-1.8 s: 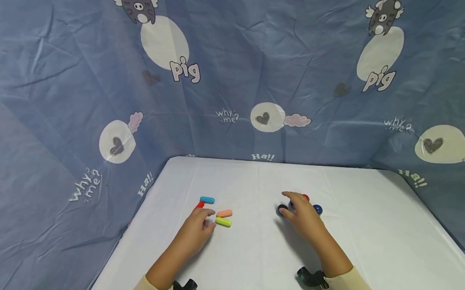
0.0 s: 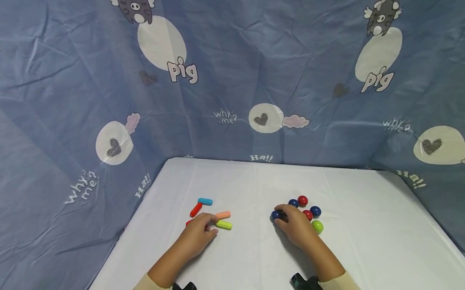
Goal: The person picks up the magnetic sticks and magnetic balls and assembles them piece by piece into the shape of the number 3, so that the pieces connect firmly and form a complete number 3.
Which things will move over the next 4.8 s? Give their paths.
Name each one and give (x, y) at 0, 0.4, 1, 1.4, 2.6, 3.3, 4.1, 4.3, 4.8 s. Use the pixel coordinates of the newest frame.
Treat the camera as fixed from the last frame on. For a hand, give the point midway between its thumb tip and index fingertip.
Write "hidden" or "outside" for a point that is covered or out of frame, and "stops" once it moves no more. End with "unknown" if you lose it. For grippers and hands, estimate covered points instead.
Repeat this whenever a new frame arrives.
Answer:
yellow-green magnetic stick: (224, 225) (227, 226) (232, 226) (237, 228) (252, 226) (257, 229) (272, 241) stops
dark blue magnetic ball: (276, 216) (276, 217) (273, 220) (270, 222) (265, 227) (271, 228) (286, 240) stops
left hand: (214, 227) (216, 226) (223, 228) (227, 230) (241, 227) (251, 211) (281, 198) (287, 199) (290, 204)
right hand: (270, 215) (270, 216) (266, 220) (265, 222) (259, 227) (265, 228) (279, 239) stops

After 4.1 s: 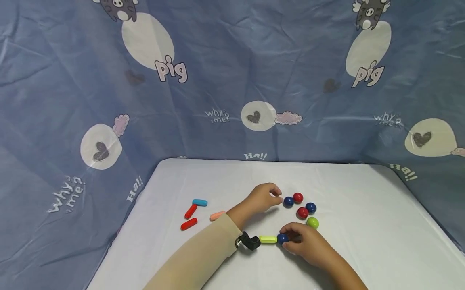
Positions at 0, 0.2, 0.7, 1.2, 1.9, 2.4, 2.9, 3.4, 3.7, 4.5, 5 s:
yellow-green magnetic stick: (268, 240) (270, 241) (270, 240) (269, 240) (267, 239) (266, 239) (263, 235) (259, 231) (258, 229) stops
dark blue magnetic ball: (282, 238) (284, 240) (284, 239) (283, 240) (281, 238) (281, 238) (277, 235) (274, 231) (272, 228) stops
dark blue magnetic ball: (288, 202) (288, 202) (289, 202) (283, 204) (259, 213) (250, 219) (243, 225) stops
left hand: (276, 196) (282, 197) (285, 202) (280, 202) (256, 213) (248, 219) (241, 225) stops
right hand: (275, 238) (277, 240) (278, 240) (276, 240) (275, 239) (274, 238) (271, 236) (268, 231) (266, 229) (264, 226) (263, 215)

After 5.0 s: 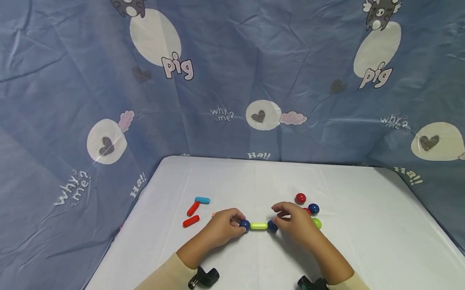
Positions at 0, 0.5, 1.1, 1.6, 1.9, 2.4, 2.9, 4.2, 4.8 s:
yellow-green magnetic stick: (259, 226) (256, 230) (251, 233) stops
dark blue magnetic ball: (245, 226) (242, 229) (238, 232) stops
light blue magnetic stick: (203, 200) (203, 200) (203, 200) (202, 200) (203, 200) (213, 202) (219, 206) (246, 206) (259, 206)
red magnetic stick: (193, 209) (193, 209) (193, 209) (193, 209) (192, 209) (198, 209) (205, 211) stops
left hand: (240, 226) (238, 230) (234, 234) stops
right hand: (266, 215) (230, 197) (209, 200) (203, 202) (204, 203) (214, 201) (219, 204) (244, 202) (256, 201)

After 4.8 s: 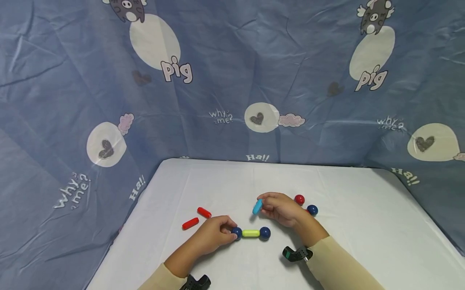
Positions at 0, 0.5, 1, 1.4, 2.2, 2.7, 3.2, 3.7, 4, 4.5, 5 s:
light blue magnetic stick: (258, 207) (265, 210) (264, 218) stops
lime green magnetic ball: (315, 225) (315, 225) (315, 225) (315, 225) (315, 225) (315, 225) (315, 225) (314, 226) (314, 226) (314, 227) (302, 221)
left hand: (233, 233) (233, 233) (233, 233) (234, 234) (234, 234) (234, 234) (235, 231) (261, 232) (261, 235) stops
right hand: (255, 202) (258, 204) (258, 209) (258, 211) (263, 210) (292, 202) (308, 215) (307, 219) (307, 224) (306, 225) (296, 219)

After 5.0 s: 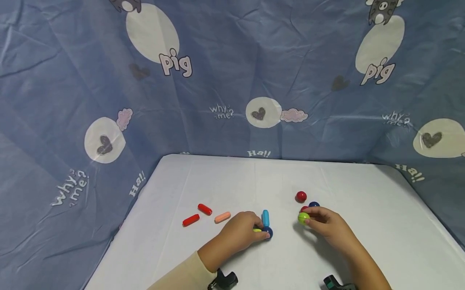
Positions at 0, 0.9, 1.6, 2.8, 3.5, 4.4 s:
lime green magnetic ball: (304, 218) (268, 202) (266, 207) hidden hidden (267, 209)
peach magnetic stick: (222, 217) (222, 217) (222, 217) (222, 217) (224, 215) (254, 191)
right hand: (297, 216) (264, 199) (262, 204) (227, 212) (225, 215) (252, 187)

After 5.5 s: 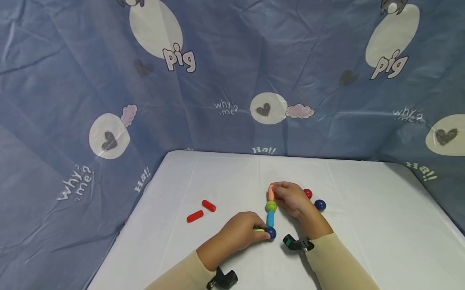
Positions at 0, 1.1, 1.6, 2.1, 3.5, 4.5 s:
red magnetic ball: (307, 193) (307, 193) (307, 193) (307, 193) (303, 187) (273, 179)
right hand: (266, 187) (267, 187) (270, 184) (295, 177) (298, 186) (270, 177)

